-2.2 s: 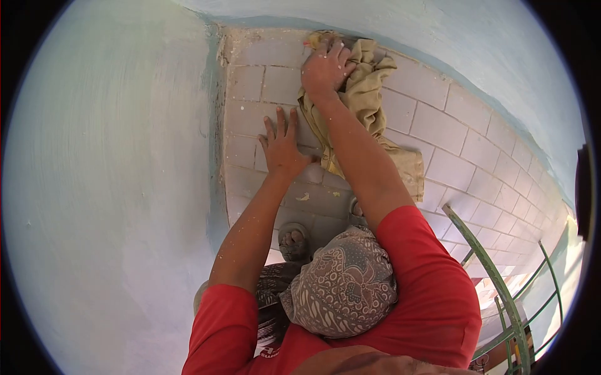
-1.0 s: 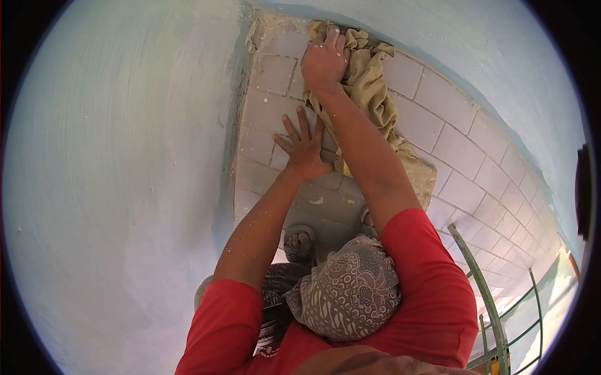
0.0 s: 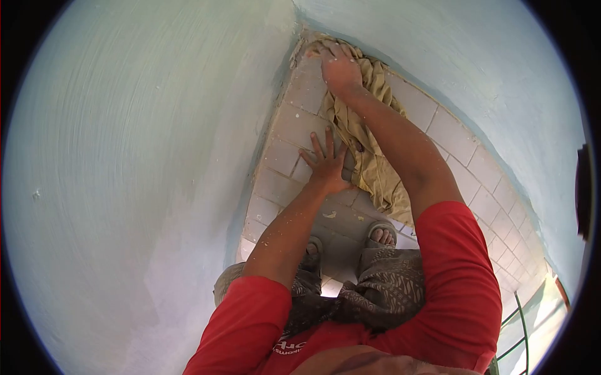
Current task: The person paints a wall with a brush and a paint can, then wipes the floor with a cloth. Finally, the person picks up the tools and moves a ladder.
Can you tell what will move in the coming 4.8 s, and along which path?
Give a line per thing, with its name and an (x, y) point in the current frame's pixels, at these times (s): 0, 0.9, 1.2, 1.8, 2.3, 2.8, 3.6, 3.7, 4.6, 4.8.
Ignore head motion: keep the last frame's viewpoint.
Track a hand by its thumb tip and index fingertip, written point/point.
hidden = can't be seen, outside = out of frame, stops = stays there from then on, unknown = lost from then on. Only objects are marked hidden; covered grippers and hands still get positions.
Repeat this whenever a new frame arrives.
khaki cloth: (366, 127) (364, 121) (364, 123) (365, 118) (364, 124) (360, 122) (354, 124) (351, 127) (359, 141) (360, 153)
right hand: (324, 60)/(320, 46) (315, 67)/(319, 58) (320, 59)/(321, 46) (307, 88)/(298, 75) (308, 84)/(306, 73) (318, 61)/(314, 53) (295, 115)/(283, 107) (304, 81)/(295, 70) (293, 133)/(274, 121) (315, 109)/(306, 96)

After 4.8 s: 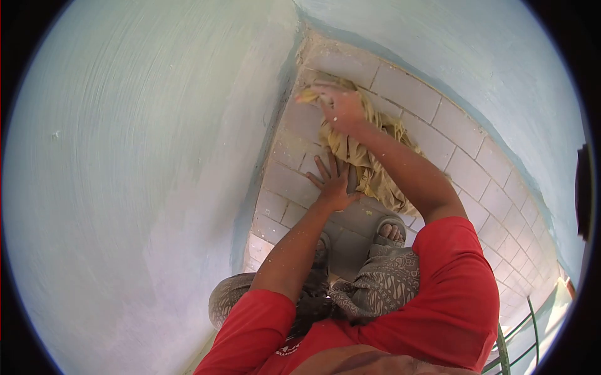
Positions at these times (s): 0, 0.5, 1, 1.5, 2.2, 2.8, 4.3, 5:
khaki cloth: (366, 142) (364, 145) (364, 151) (348, 165) (363, 131) (356, 177) (446, 191) (371, 138)
left hand: (362, 199)/(343, 157) (353, 204)/(332, 167) (332, 218)/(300, 185) (336, 215)/(302, 185) (344, 223)/(305, 195) (343, 206)/(307, 182) (365, 162)/(349, 142) (349, 185)/(337, 148)
right hand: (322, 101)/(313, 88) (317, 125)/(307, 113) (319, 107)/(309, 97) (295, 166)/(285, 155) (313, 109)/(309, 88) (340, 119)/(336, 113) (470, 185)/(469, 171) (350, 115)/(355, 93)

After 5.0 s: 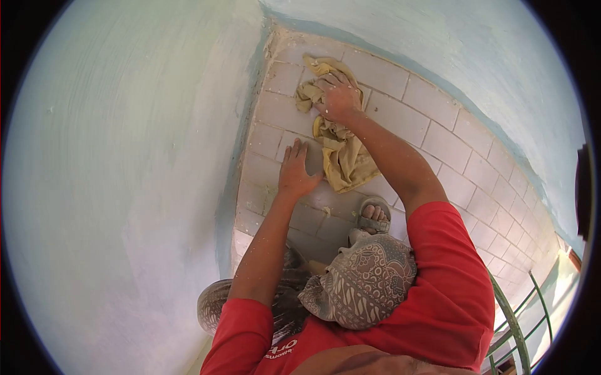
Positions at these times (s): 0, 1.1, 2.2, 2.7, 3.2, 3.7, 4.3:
khaki cloth: (338, 126) (303, 97) (297, 165) (322, 104) (317, 197) (417, 167) (309, 225)
left hand: (322, 175)/(305, 140) (318, 184)/(301, 148) (297, 256)/(301, 216) (282, 245)/(282, 200) (299, 234)/(311, 188) (302, 243)/(318, 204) (285, 234)/(293, 190)
right hand: (315, 105)/(317, 83) (276, 72)/(283, 45) (273, 164)/(257, 139) (303, 80)/(306, 63) (311, 179)/(314, 179) (437, 151)/(437, 153) (308, 228)/(301, 201)

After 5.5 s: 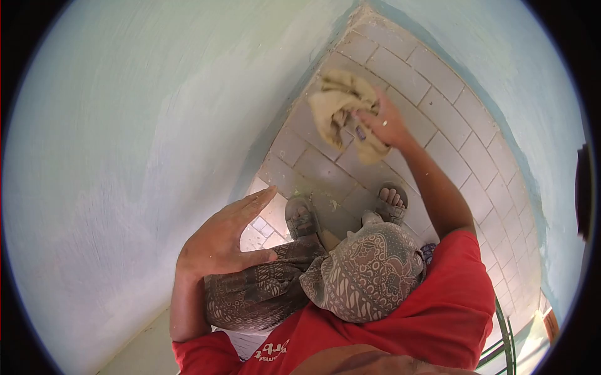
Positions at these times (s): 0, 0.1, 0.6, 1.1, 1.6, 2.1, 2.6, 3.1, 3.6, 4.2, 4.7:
khaki cloth: (346, 111) (379, 59) (297, 126) (383, 43) (313, 145) (397, 120) (408, 95) (355, 92) (307, 164) (306, 161) (345, 149)
left hand: (274, 258)/(273, 188) (275, 261)/(272, 193) (294, 245)/(291, 177) (292, 228)/(288, 179) (309, 223)/(308, 173) (326, 185)/(338, 133) (298, 201)/(303, 177) (292, 220)/(290, 186) (294, 219)/(289, 188) (292, 210)/(286, 188) (280, 203)/(278, 194)
right hand: (356, 113)/(371, 85) (387, 60)/(403, 41) (291, 154)/(279, 143) (383, 42)/(382, 17) (312, 172)/(300, 158) (393, 122)/(391, 102) (409, 79)/(411, 70) (338, 101)/(338, 85) (300, 161)/(300, 146) (292, 163)/(288, 147) (343, 147)/(338, 134)

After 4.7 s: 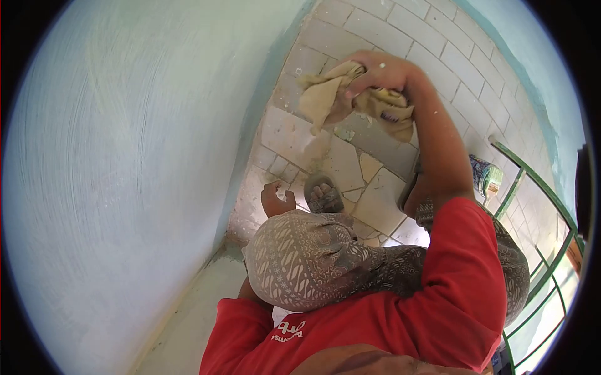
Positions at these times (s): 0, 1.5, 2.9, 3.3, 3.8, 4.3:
khaki cloth: (353, 97) (339, 50) (278, 165) (270, 147) (276, 174) (263, 164)
left hand: (286, 191)/(279, 182) (290, 191)/(268, 180) (267, 200)/(243, 193) (263, 211)/(240, 207) (261, 205)/(241, 200) (256, 214)/(231, 213)
right hand: (351, 96)/(335, 81) (328, 49)/(331, 29) (266, 156)/(266, 138) (259, 154)/(256, 133) (266, 171)/(270, 154) (254, 187)/(250, 177)

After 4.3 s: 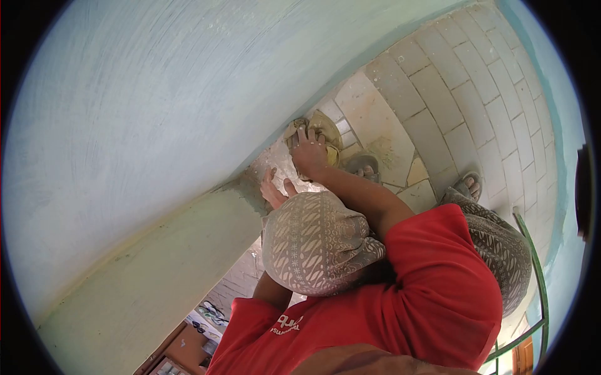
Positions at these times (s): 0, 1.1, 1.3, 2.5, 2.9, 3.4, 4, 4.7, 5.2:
khaki cloth: (316, 139) (363, 99) (406, 89) (413, 147) (325, 211) (457, 154) (306, 189) (385, 93) (284, 176)
left hand: (289, 180)/(265, 167) (350, 146)/(319, 109) (345, 151)/(317, 113) (347, 147)/(320, 110) (317, 178)/(305, 153) (312, 193)/(294, 170) (280, 215)/(260, 204) (288, 225)/(265, 216) (285, 230)/(261, 225)
right hand: (296, 155)/(296, 145) (350, 112)/(351, 83) (405, 95)/(410, 65) (402, 154)/(412, 137) (322, 218)/(321, 203) (465, 153)/(483, 148) (305, 201)/(295, 190) (380, 82)/(390, 72) (279, 183)/(273, 171)

